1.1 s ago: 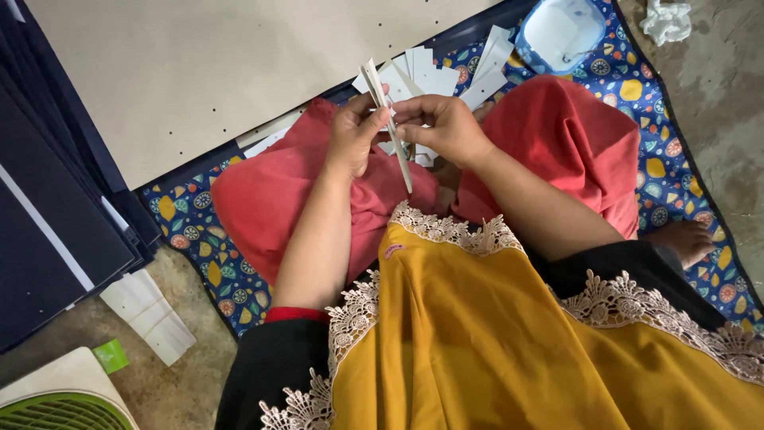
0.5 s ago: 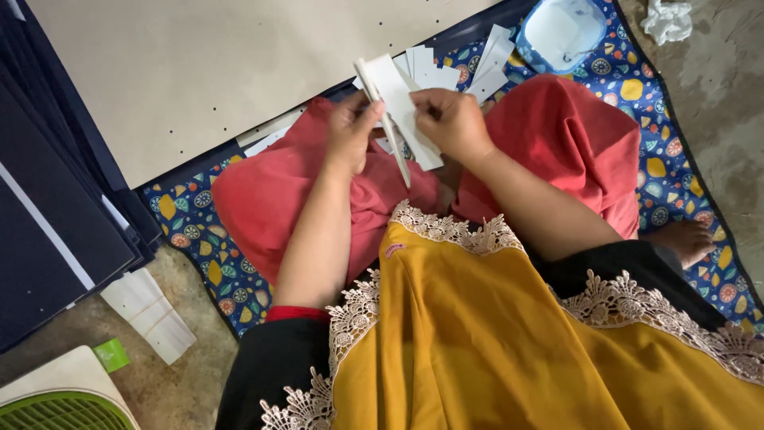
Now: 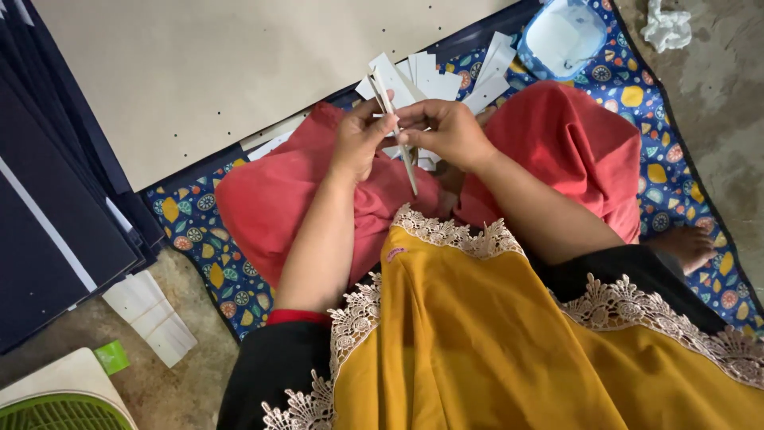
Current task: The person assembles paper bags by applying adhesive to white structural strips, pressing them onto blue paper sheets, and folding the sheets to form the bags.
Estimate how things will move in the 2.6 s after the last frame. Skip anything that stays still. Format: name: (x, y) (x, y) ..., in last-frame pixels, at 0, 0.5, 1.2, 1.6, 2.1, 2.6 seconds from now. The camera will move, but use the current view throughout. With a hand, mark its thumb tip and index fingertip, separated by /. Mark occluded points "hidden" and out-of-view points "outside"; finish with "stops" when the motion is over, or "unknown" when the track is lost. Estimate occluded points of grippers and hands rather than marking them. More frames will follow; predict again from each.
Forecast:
white paper strip: hidden (404, 122) (407, 91) (407, 91) (407, 91) hidden
white paper strip: hidden hidden hidden hidden (403, 130) (402, 84)
right hand: (399, 141)/(396, 113) (413, 126)/(404, 111) (401, 145)/(397, 114) (399, 144)/(395, 116) (405, 134)/(399, 117) (398, 139)/(395, 107)

